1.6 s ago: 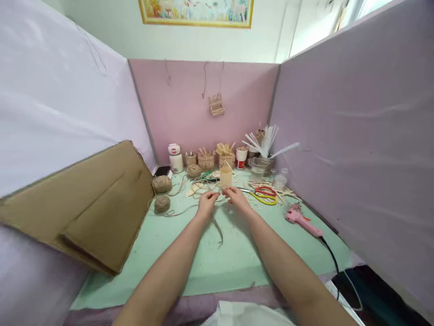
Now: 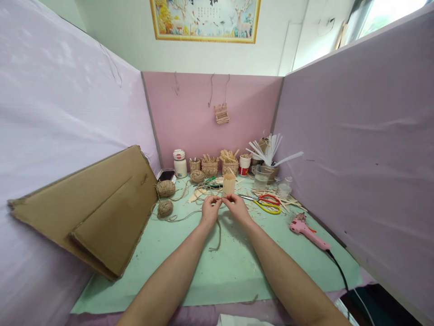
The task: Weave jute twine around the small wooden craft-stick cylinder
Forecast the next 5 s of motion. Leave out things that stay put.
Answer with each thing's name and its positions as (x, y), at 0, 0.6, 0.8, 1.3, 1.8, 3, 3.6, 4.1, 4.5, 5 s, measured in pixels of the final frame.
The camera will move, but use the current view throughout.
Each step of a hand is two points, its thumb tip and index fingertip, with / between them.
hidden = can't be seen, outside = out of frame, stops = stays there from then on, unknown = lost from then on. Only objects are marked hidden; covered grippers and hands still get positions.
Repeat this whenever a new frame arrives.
braided jute twine strands: (218, 222) (218, 221) (217, 221) (218, 222) (218, 221) (219, 228) (219, 223) (221, 228) (222, 230) (219, 223)
left hand: (221, 199)/(221, 199) (222, 198)/(220, 199) (225, 200)/(224, 201) (223, 199)/(223, 201) (224, 199)/(223, 199) (231, 206)/(228, 209) (228, 202)/(228, 201) (231, 209)/(233, 209) (236, 213)/(237, 215) (228, 201)/(227, 203)

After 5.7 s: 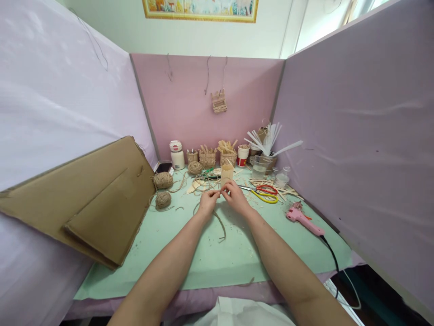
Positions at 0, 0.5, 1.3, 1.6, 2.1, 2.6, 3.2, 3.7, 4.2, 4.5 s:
braided jute twine strands: (216, 213) (215, 215) (218, 215) (216, 203) (211, 194) (206, 193) (202, 195) (213, 199) (219, 205) (218, 205)
left hand: (221, 192)/(222, 193) (221, 193)/(223, 193) (227, 195)/(226, 194) (212, 186)/(211, 184) (205, 183)/(205, 183) (193, 182)/(192, 181) (189, 182)/(188, 181) (211, 184)/(212, 183) (221, 193)/(224, 191) (221, 192)/(223, 193)
right hand: (223, 191)/(221, 192) (223, 190)/(224, 192) (225, 185)/(225, 187) (213, 200)/(217, 194) (217, 200)/(214, 200) (216, 201)/(219, 205) (217, 210)/(220, 213) (219, 190)/(219, 189) (224, 188)/(224, 190) (224, 187)/(224, 190)

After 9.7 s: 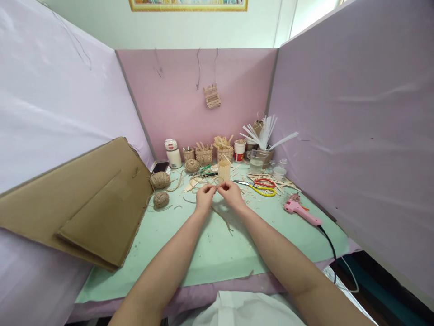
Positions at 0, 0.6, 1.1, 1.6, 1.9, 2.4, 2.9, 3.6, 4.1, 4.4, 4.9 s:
left hand: (215, 187)/(216, 188) (218, 190)/(219, 190) (220, 191)/(221, 195) (226, 192)/(228, 196) (222, 188)/(224, 189) (223, 190)/(225, 193) (225, 190)/(228, 191) (218, 188)/(219, 194) stops
right hand: (219, 188)/(218, 189) (220, 186)/(220, 188) (221, 184)/(223, 187) (230, 178)/(231, 183) (231, 172)/(230, 178) (223, 181)/(226, 185) (227, 179)/(226, 186) (221, 184)/(221, 186) stops

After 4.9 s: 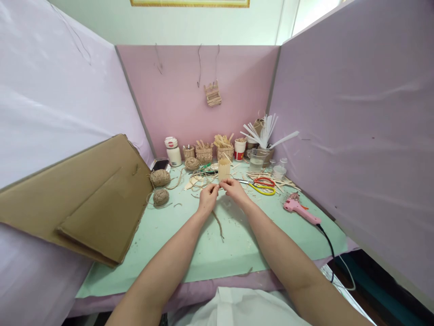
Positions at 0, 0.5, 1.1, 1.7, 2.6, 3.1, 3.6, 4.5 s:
left hand: (219, 185)/(220, 189) (216, 186)/(217, 187) (217, 185)/(217, 186) (220, 184)/(218, 185) (220, 186)/(218, 185) (221, 184)/(220, 186) (221, 187)/(221, 188) (228, 191)/(226, 193)
right hand: (221, 183)/(220, 186) (220, 184)/(218, 186) (220, 185)/(217, 186) (221, 184)/(221, 185) (221, 184)/(220, 186) (222, 182)/(220, 184) (221, 183)/(220, 186) (229, 176)/(229, 181)

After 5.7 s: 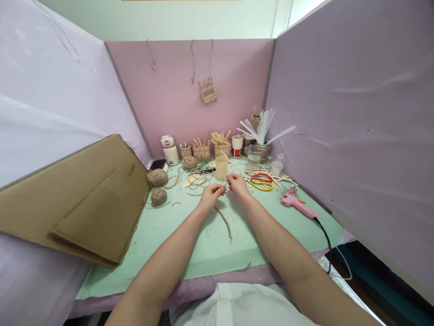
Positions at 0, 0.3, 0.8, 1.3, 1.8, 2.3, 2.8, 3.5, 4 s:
left hand: (226, 187)/(226, 190) (224, 186)/(225, 188) (214, 186)/(217, 185) (215, 185)/(218, 183) (218, 186)/(220, 184) (218, 185)/(219, 184) stops
right hand: (227, 174)/(228, 180) (227, 174)/(225, 182) (220, 183)/(214, 182) (219, 181)/(220, 184) (218, 181)/(221, 182) (219, 180)/(220, 180) (217, 181)/(217, 182) (218, 182)/(217, 187) (219, 181)/(218, 183)

